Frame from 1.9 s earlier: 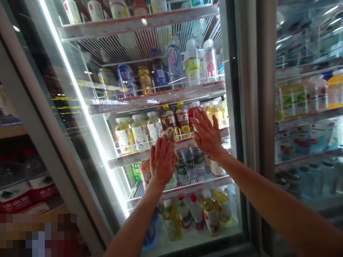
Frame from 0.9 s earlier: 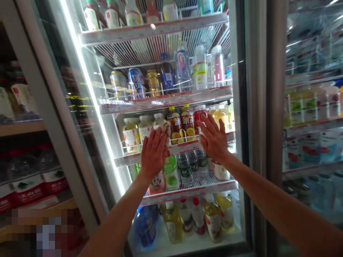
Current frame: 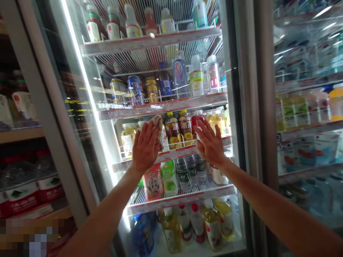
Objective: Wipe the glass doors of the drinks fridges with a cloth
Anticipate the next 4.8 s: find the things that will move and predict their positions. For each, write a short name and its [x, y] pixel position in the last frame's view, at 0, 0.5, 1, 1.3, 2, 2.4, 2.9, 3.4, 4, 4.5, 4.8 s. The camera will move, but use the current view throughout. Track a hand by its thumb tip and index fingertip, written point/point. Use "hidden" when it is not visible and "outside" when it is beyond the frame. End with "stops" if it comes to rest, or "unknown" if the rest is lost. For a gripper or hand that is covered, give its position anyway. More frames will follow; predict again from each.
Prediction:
beige cleaning cloth: [158, 126] [147, 118] [134, 110] [155, 110] [137, 108] [125, 107] [119, 96] [132, 99] [113, 98] [120, 98] [174, 100]
left hand: [154, 141]/[154, 127] [148, 134]/[144, 119] [139, 127]/[132, 113] [150, 124]/[145, 109] unknown
right hand: [197, 140]/[195, 126] [197, 140]/[195, 125] [197, 140]/[195, 126] [197, 140]/[195, 125] [197, 140]/[194, 126] [198, 140]/[194, 127] [198, 140]/[193, 127] [198, 141]/[194, 127] [198, 140]/[193, 127] [198, 141]/[194, 127] [182, 128]/[181, 107]

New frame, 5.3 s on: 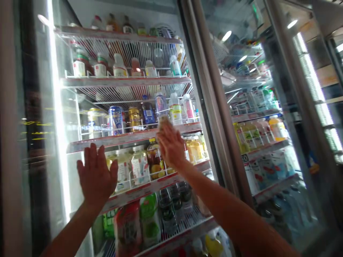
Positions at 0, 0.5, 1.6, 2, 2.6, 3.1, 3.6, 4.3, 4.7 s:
beige cleaning cloth: [163, 123] [165, 129] [167, 94] [168, 88] [98, 119] [116, 128] [159, 99] [159, 142] [169, 152]
left hand: [117, 161]/[101, 145] [117, 161]/[102, 144] [115, 163]/[100, 148] [113, 165]/[102, 148] [112, 166]/[106, 150] [111, 168]/[104, 151] [110, 168]/[103, 151] [135, 172]/[128, 156] [136, 172]/[130, 156]
right hand: [162, 141]/[159, 133] [169, 145]/[163, 135] [162, 114]/[161, 102] [159, 109]/[159, 97] [121, 132]/[106, 121] [136, 137]/[120, 129] [160, 126]/[152, 113] [174, 150]/[163, 143] [186, 157]/[174, 150]

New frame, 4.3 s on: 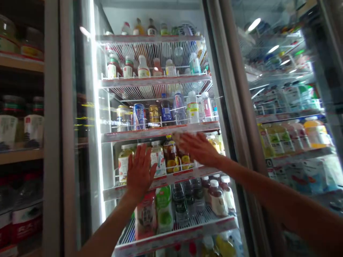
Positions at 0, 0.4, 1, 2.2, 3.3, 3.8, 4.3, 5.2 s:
beige cleaning cloth: [176, 138] [186, 148] [209, 126] [192, 151] [188, 133] [171, 151] [168, 156] [164, 160]
left hand: [155, 162]/[150, 148] [155, 162]/[152, 148] [155, 164]/[151, 149] [155, 165]/[152, 150] [154, 167]/[151, 151] [159, 172]/[157, 156] [165, 162]/[163, 148] [157, 155]/[157, 143]
right hand: [191, 146]/[181, 139] [202, 154]/[191, 147] [208, 151]/[202, 139] [200, 171]/[192, 161] [189, 162]/[182, 150] [177, 169]/[169, 154] [195, 150]/[193, 135] [199, 151]/[196, 137]

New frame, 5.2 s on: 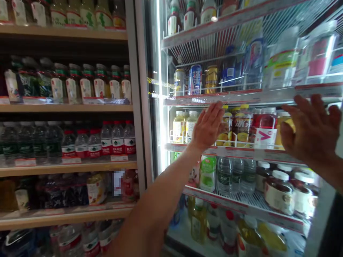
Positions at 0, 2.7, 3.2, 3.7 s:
beige cleaning cloth: [221, 127] [186, 97] [180, 94] [188, 100]
left hand: [214, 121]/[215, 108] [194, 98]/[190, 84] [189, 95]/[181, 85] [192, 101]/[188, 88]

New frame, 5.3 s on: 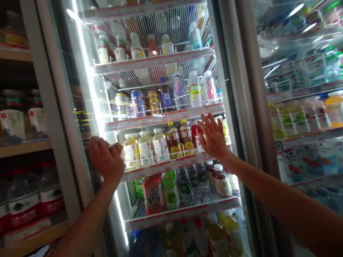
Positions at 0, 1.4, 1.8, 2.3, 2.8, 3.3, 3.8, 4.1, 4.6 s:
beige cleaning cloth: [111, 146] [191, 136] [189, 140] [187, 144] [185, 148] [167, 158] [149, 169] [142, 182] [120, 184]
left hand: [124, 150]/[114, 135] [189, 142]/[194, 129] [224, 137]/[227, 125] unknown
right hand: [200, 134]/[196, 120] [212, 138]/[208, 122] [241, 144]/[239, 127] [230, 143]/[226, 128] [212, 155]/[204, 140] [200, 167]/[192, 152] [190, 177]/[181, 162] [186, 183]/[175, 169] [180, 183]/[170, 169]

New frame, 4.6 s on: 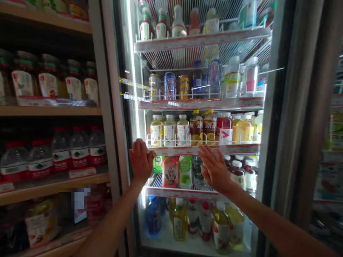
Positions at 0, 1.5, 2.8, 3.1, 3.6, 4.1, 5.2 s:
beige cleaning cloth: [151, 154] [202, 147] [211, 149] [251, 150] [256, 153] [238, 148] [234, 153]
left hand: [152, 157]/[146, 145] [198, 169]/[197, 152] [185, 167]/[186, 156] stops
right hand: [203, 166]/[197, 151] [202, 167]/[199, 152] [209, 167]/[206, 154] [230, 165]/[241, 153] [239, 163]/[264, 154] [223, 165]/[230, 152] [229, 170]/[231, 157]

